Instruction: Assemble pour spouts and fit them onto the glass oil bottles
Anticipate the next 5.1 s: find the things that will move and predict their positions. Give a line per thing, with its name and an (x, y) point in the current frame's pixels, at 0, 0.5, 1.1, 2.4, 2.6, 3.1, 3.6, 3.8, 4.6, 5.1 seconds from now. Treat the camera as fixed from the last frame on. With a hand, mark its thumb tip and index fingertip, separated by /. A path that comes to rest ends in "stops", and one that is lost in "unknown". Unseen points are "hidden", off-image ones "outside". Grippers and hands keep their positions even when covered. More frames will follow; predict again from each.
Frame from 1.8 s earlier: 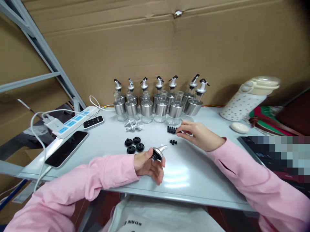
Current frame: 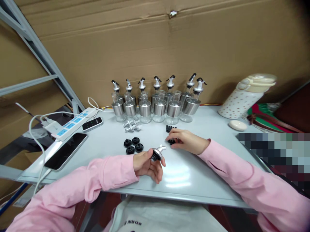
silver pour spout: (159, 151) (159, 151) (159, 152) (151, 143) (151, 146) (151, 144) (157, 144) (157, 148) (154, 153) (157, 149)
round black spout stopper: (155, 156) (156, 156) (156, 156) (155, 147) (156, 148) (157, 145) (162, 144) (162, 148) (159, 153) (160, 147)
left hand: (151, 147)/(161, 166) (150, 147)/(162, 166) (150, 147)/(162, 166) (146, 142)/(164, 140) (147, 140)/(164, 140) (148, 140)/(162, 137) (152, 144)/(161, 143) (153, 144)/(156, 150) (153, 145)/(158, 154) (158, 154)/(158, 156)
right hand: (172, 145)/(166, 142) (173, 143)/(170, 143) (179, 145)/(173, 142) (162, 148)/(160, 148) (164, 149)/(161, 150) (162, 148)/(161, 147) (168, 142)/(167, 148) (168, 143)/(168, 149) (159, 163)/(165, 153) (161, 147)/(159, 146)

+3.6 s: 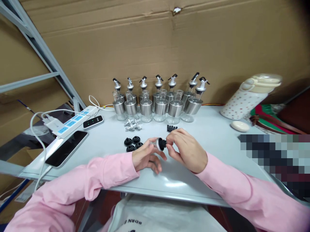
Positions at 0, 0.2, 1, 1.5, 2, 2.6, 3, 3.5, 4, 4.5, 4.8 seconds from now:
silver pour spout: (157, 144) (158, 147) (155, 153) (157, 149) (157, 153) (155, 154) (156, 154) (153, 159) (152, 161) (157, 158) (135, 128)
round black spout stopper: (162, 144) (162, 148) (159, 152) (160, 146) (162, 153) (159, 153) (160, 153) (156, 162) (155, 164) (162, 162) (175, 142)
left hand: (153, 143)/(161, 143) (153, 143)/(157, 149) (153, 144)/(158, 154) (158, 153)/(158, 156) (156, 160)/(153, 155) (154, 157)/(151, 156) (152, 155)/(152, 157) (151, 156)/(148, 162) (151, 155)/(140, 164) (154, 159)/(149, 164) (133, 133)/(134, 131)
right hand: (169, 142)/(168, 148) (169, 143)/(168, 149) (160, 163)/(166, 152) (162, 146)/(159, 145) (162, 150)/(163, 154) (160, 155)/(161, 153) (160, 157)/(161, 156) (159, 161)/(161, 167) (161, 163)/(166, 175) (167, 164)/(171, 168) (176, 143)/(184, 144)

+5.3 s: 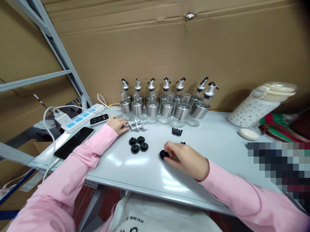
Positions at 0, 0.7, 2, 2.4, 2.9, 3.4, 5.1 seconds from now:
round black spout stopper: (164, 155) (152, 149) (149, 151) (149, 148) (148, 143) stops
glass oil bottle with steel sleeve: (199, 111) (199, 111) (199, 111) (197, 109) (199, 115) (170, 161) (205, 115)
silver pour spout with stopper: (211, 92) (211, 92) (211, 92) (211, 89) (227, 84) (182, 139) (231, 98)
black spout lever: (214, 84) (214, 84) (214, 84) (212, 83) (232, 74) (183, 128) (235, 90)
left hand: (129, 128)/(126, 126) (139, 147)/(143, 130) (147, 157)/(153, 148) (146, 152)/(151, 146) (146, 146)/(152, 139) (179, 187)/(171, 145) (174, 167)/(174, 166)
right hand: (168, 157)/(166, 155) (165, 167)/(155, 153) (171, 140)/(168, 137) (205, 88)/(210, 89) (224, 87)/(216, 89) (189, 146)/(176, 137) (210, 104)/(227, 96)

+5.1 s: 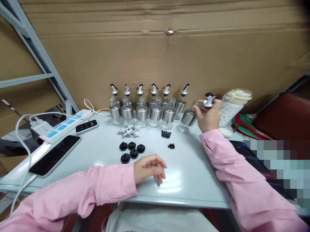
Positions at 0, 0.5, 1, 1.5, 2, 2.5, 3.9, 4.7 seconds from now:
glass oil bottle with steel sleeve: (189, 118) (182, 114) stops
silver pour spout with stopper: (208, 102) (195, 111) (198, 107) (151, 150) (151, 151) (152, 161) (150, 155) (150, 154)
black spout lever: (210, 95) (196, 107) (200, 102) (151, 148) (152, 148) (154, 151) (176, 134) (171, 135)
left hand: (164, 170)/(165, 169) (164, 169)/(164, 168) (163, 166)/(163, 163) (158, 155)/(156, 145) (158, 154)/(155, 154) (153, 154)/(155, 164) (156, 157)/(150, 165) (155, 156)/(150, 164)
right hand: (192, 108)/(205, 101) (185, 110)/(189, 111) (190, 107)/(192, 105) (157, 149)/(155, 151) (157, 150)/(152, 150) (156, 158)/(150, 143) (174, 131)/(177, 137) (176, 136)/(173, 139)

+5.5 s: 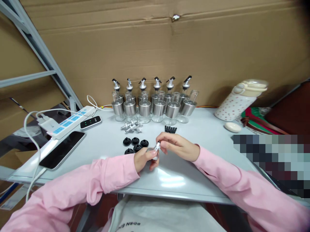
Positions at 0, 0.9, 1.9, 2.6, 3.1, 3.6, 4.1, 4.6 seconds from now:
tiny black spout cap: (159, 142) hidden (171, 144) (171, 144) (172, 142) (173, 144) (172, 145) hidden
left hand: (158, 151)/(153, 164) (163, 162)/(154, 167) stops
right hand: (162, 143)/(158, 147) (178, 126)/(177, 127) (188, 130)/(186, 130) (180, 146)/(174, 141) (170, 143)/(171, 142) (177, 149)/(171, 143) (176, 153)/(170, 144) (172, 148)/(170, 149)

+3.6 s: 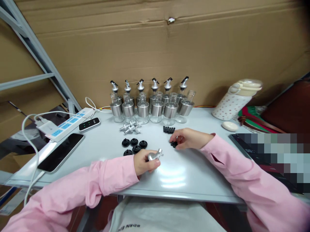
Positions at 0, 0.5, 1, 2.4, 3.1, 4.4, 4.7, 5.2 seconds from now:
right hand: (176, 148)/(170, 143) (175, 153)/(169, 144) (170, 148)/(169, 149) (165, 141)/(165, 135) unknown

